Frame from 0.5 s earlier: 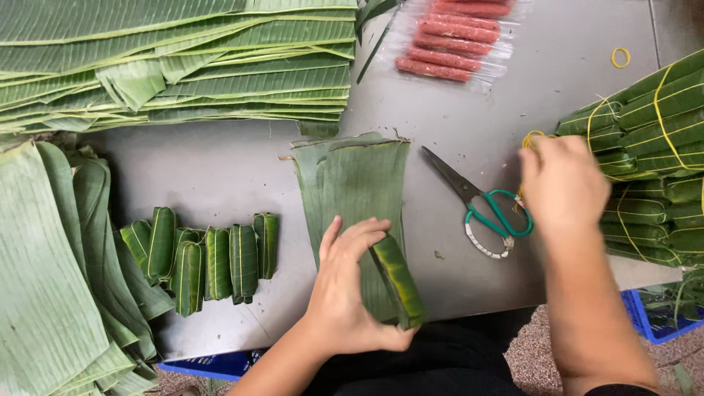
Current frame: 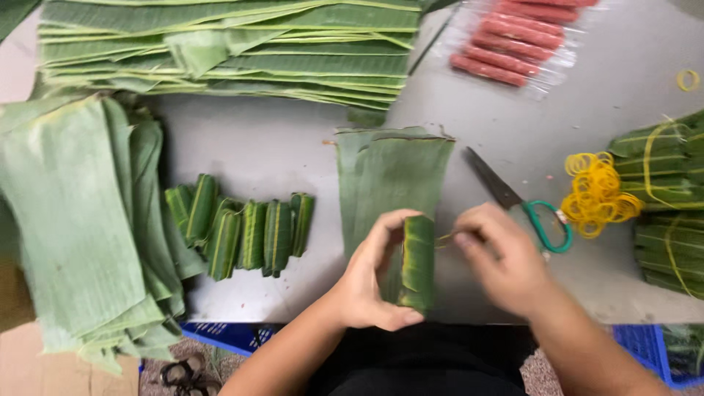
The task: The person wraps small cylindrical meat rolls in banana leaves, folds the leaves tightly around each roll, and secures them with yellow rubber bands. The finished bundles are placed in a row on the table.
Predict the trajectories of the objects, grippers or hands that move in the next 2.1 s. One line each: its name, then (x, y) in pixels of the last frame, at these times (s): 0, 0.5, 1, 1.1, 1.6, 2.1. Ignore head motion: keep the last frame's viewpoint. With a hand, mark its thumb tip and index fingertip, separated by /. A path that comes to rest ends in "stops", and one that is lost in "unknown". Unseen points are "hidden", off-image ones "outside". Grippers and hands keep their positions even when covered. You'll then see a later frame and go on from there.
banana leaf wrapped roll: (417, 265) (360, 230) (342, 232) (370, 265) (391, 239) (359, 330)
yellow rubber band: (443, 239) (381, 273) (387, 267) (370, 277) (382, 246) (364, 330)
left hand: (421, 317)/(417, 215) (387, 286)/(352, 192) (377, 275)/(325, 195) (400, 283)/(328, 224) (409, 283)/(363, 199) (339, 370)/(361, 258)
right hand: (470, 234)/(469, 228) (409, 299)/(408, 295) (467, 328)/(434, 310) (481, 273)/(421, 243) (411, 293)/(388, 250) (405, 246)/(386, 259)

